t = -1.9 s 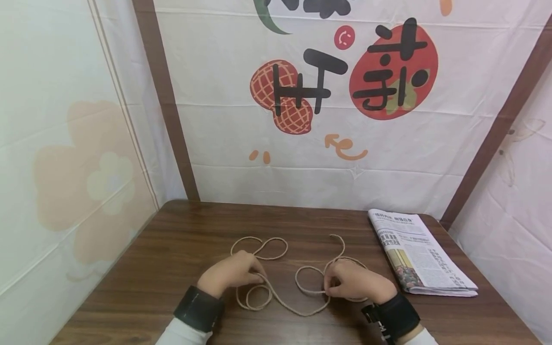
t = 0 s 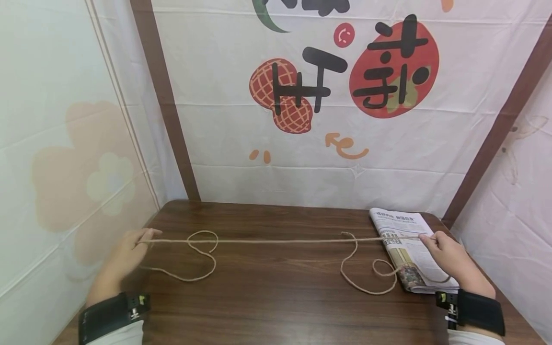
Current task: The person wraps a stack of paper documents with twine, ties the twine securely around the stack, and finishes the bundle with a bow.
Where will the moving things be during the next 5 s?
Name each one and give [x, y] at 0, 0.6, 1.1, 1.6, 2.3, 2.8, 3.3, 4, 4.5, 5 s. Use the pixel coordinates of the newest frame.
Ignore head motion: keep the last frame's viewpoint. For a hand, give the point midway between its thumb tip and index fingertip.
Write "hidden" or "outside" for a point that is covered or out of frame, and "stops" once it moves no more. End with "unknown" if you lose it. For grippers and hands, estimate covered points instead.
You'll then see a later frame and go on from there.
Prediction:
tan twine: [289, 241] [293, 279] [284, 229] [289, 276] [292, 284] [291, 288] [293, 307] [296, 237] [305, 260] [303, 297]
left hand: [146, 232] [170, 246] [133, 240] [150, 251] [206, 264] [203, 261] [209, 267] [194, 240] [193, 244] [201, 263]
right hand: [414, 241] [399, 228] [409, 234] [400, 239] [365, 261] [362, 278] [359, 281] [426, 215] unknown

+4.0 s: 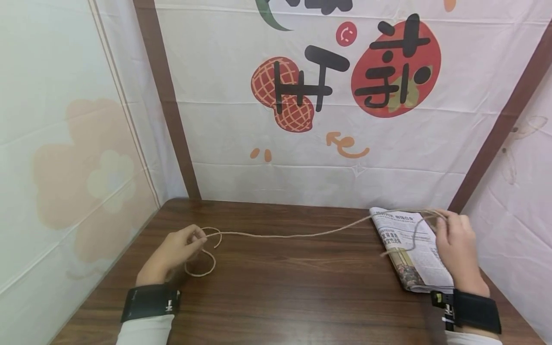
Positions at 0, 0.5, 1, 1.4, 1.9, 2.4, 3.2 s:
tan twine: [298, 236] [306, 259] [304, 296] [305, 297] [302, 296] [298, 285] [301, 287]
left hand: [195, 239] [194, 242] [202, 262] [205, 247] [191, 259] [169, 250] [199, 272]

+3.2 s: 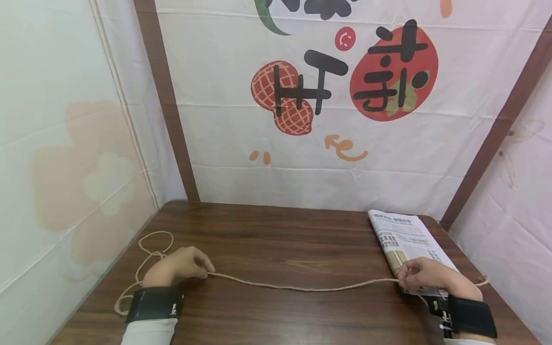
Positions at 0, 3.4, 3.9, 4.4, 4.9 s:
tan twine: [300, 289] [297, 314] stops
stack of folded newspapers: [416, 252] [411, 240] [422, 209] [415, 198] [381, 203]
left hand: [198, 274] [205, 262] [206, 261] [208, 259] [224, 253]
right hand: [391, 282] [426, 242] [434, 216] [428, 207] [393, 208]

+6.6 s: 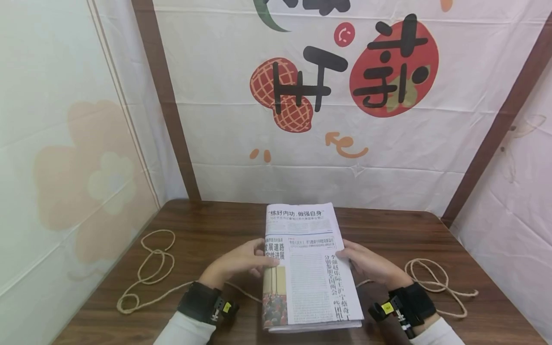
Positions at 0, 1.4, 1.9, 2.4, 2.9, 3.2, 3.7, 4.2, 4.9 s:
tan twine: [257, 300] [257, 300] [252, 296] [252, 296] [256, 278] stops
stack of folded newspapers: [308, 265] [299, 293] [298, 292] [298, 292] [300, 280] stops
left hand: [264, 252] [250, 279] [221, 288] [218, 283] [220, 271] [219, 270] [242, 262] [256, 263] [256, 270]
right hand: [320, 245] [323, 286] [342, 289] [344, 284] [344, 274] [344, 273] [333, 268] [323, 260] [321, 265]

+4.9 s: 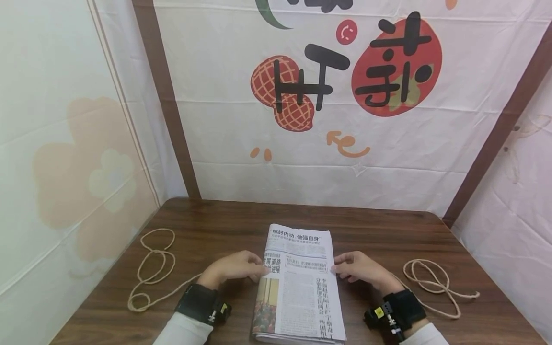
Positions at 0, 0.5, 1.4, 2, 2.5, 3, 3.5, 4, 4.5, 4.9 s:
left hand: [255, 270] [250, 267] [159, 241] [159, 252] [146, 256] [163, 240] [198, 218] [224, 226] [232, 227] [237, 228]
right hand: [321, 265] [326, 267] [340, 260] [341, 260] [342, 261] [344, 257] [348, 251] [355, 272] [360, 284] [354, 285]

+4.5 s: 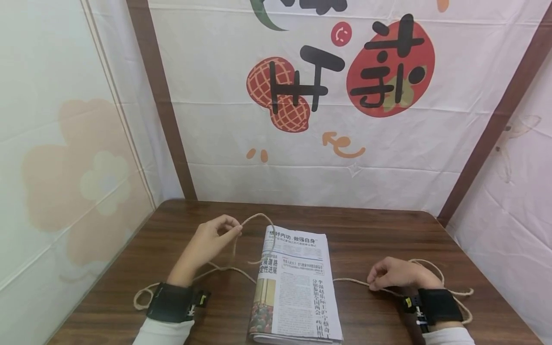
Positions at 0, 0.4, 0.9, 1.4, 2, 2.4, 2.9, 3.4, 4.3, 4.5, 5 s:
tan twine: [248, 275] [248, 275] [297, 257] [298, 244] [299, 246] [303, 248] [316, 250] [308, 289] [309, 290] [309, 289] [308, 267]
left hand: [229, 228] [234, 229] [257, 240] [271, 249] [271, 260] [254, 260] [241, 248] [228, 242] [218, 240] stops
right hand: [357, 284] [351, 285] [326, 266] [302, 250] [306, 245] [353, 217] [395, 219] [391, 240] [333, 256] [322, 266] [338, 245]

